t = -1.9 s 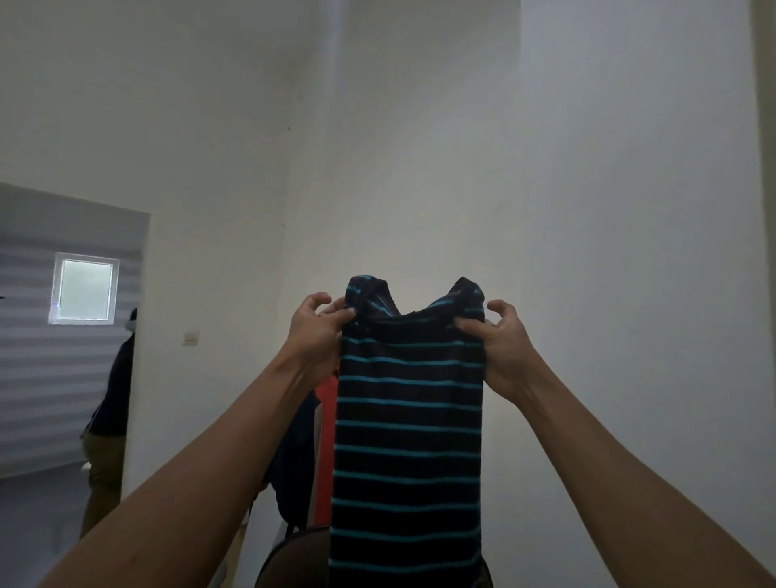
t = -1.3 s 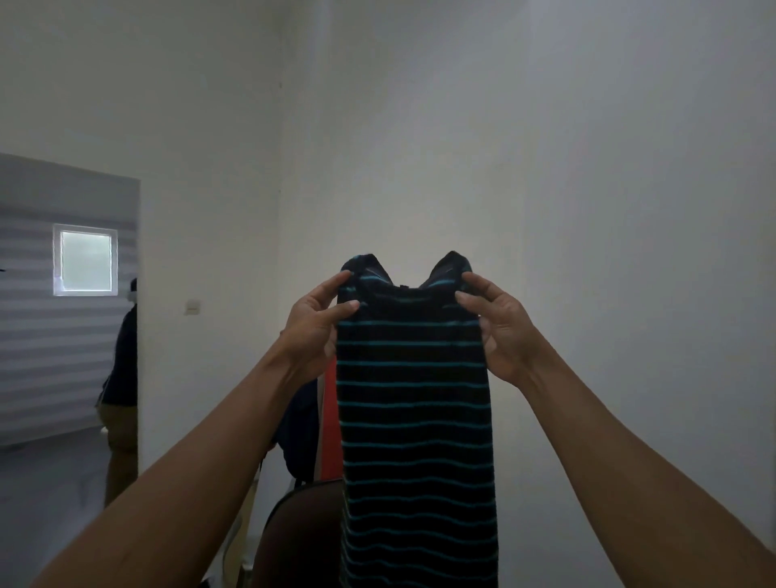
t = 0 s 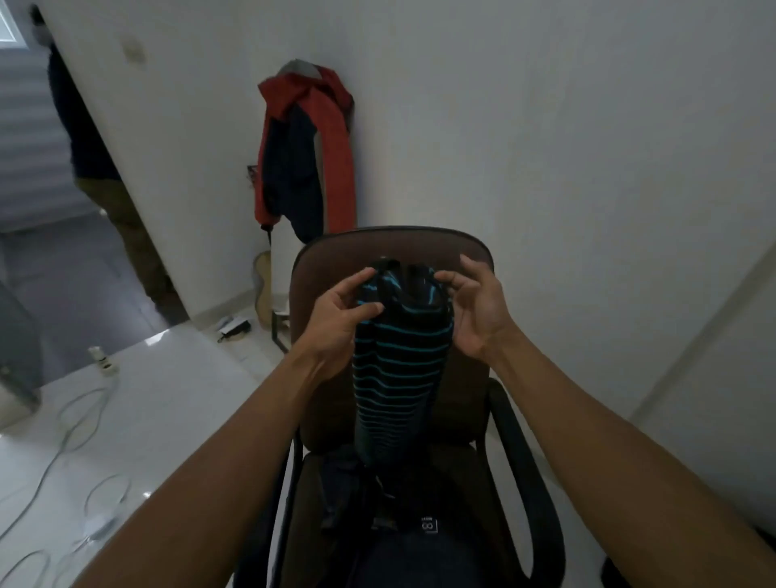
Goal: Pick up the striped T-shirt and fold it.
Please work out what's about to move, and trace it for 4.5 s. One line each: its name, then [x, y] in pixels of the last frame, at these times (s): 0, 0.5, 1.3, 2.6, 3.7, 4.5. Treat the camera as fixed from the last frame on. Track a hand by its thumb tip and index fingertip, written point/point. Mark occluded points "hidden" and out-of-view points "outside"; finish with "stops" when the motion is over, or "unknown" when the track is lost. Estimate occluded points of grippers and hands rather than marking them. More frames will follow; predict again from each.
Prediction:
black T-shirt with blue stripes: [398, 361] [381, 581] [385, 548] [392, 574] [398, 566] outside
left hand: [381, 311]/[377, 273] outside/[353, 554] [352, 519]/[351, 489] outside/[346, 584] [381, 573]/[378, 532] outside/[427, 580]
right hand: [452, 258]/[433, 281] [417, 528]/[401, 562] [419, 504]/[414, 487] outside/[428, 559] [415, 552]/[421, 515] outside

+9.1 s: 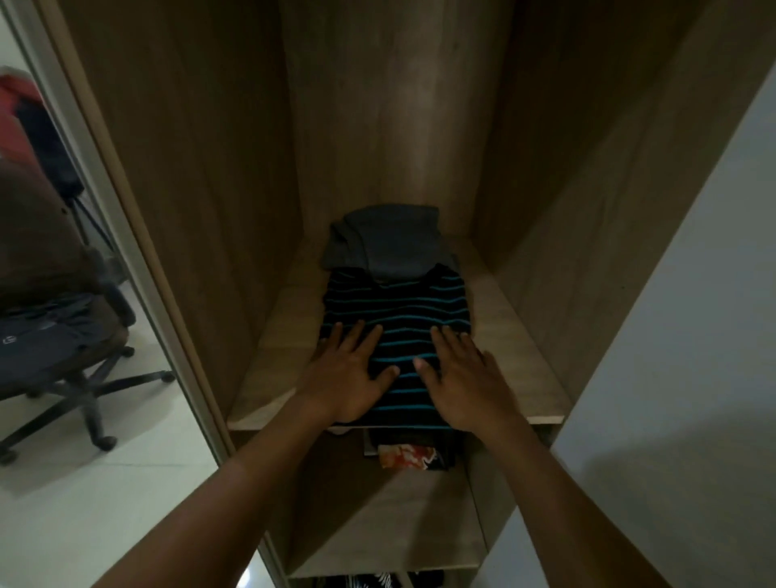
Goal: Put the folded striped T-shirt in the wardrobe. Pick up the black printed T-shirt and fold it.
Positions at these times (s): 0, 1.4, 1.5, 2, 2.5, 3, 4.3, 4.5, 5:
left hand: [397, 365]/[378, 321] [392, 322]/[373, 287] [395, 342]/[374, 309] [402, 348]/[383, 310] [396, 349]/[369, 309] outside unknown
right hand: [417, 357]/[432, 327] [415, 315]/[427, 291] [412, 336]/[422, 312] [414, 337]/[424, 310] [412, 335]/[422, 311] outside unknown

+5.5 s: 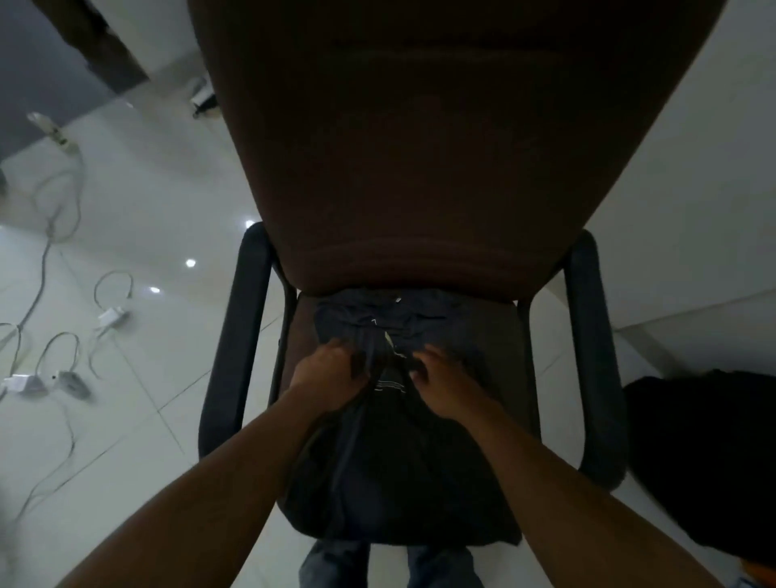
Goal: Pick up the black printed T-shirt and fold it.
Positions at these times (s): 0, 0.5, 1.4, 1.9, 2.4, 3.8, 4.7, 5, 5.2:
black Indonesia print T-shirt: [394, 424] [398, 417] [408, 432] [413, 416] [433, 304] hidden hidden hidden hidden
left hand: [370, 373]/[357, 356] [369, 325]/[365, 315] [351, 347]/[357, 342] [336, 303]/[334, 296] [257, 12]/outside unknown
right hand: [411, 368]/[415, 350] [416, 334]/[415, 310] [448, 339]/[437, 324] [508, 276]/[488, 263] [723, 43]/[665, 18] unknown

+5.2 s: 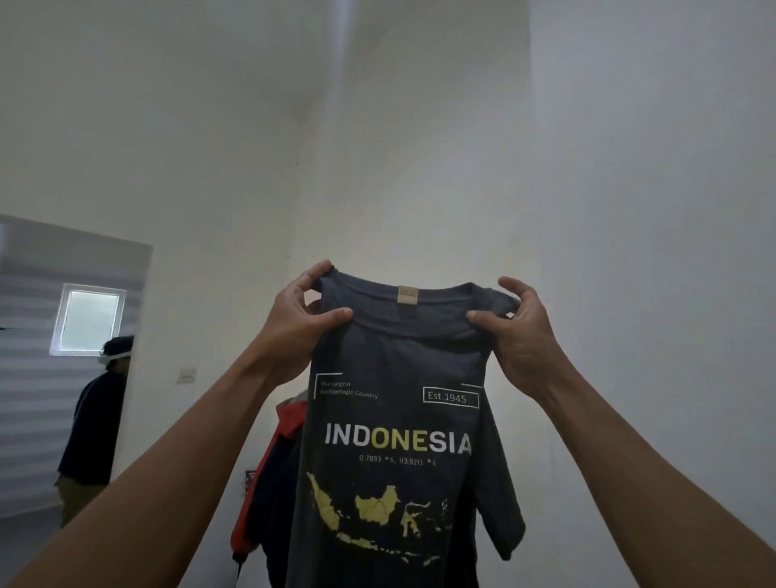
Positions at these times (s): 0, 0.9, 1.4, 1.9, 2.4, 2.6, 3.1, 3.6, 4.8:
black Indonesia print T-shirt: [394, 455] [396, 494] [407, 518] [401, 534] [379, 565] [401, 561] outside outside outside
left hand: [354, 309]/[336, 264] [349, 345]/[357, 317] [360, 361]/[359, 324] [347, 354]/[346, 352] [344, 373]/[351, 355] [352, 374]/[354, 349] [372, 406]/[371, 373] [377, 478]/[374, 429] outside
right hand: [465, 312]/[492, 280] [469, 348]/[471, 340] [474, 349]/[470, 337] [460, 353]/[469, 344] [458, 346]/[438, 356] [457, 353]/[447, 361] [465, 375]/[453, 380] [450, 470]/[445, 433] outside

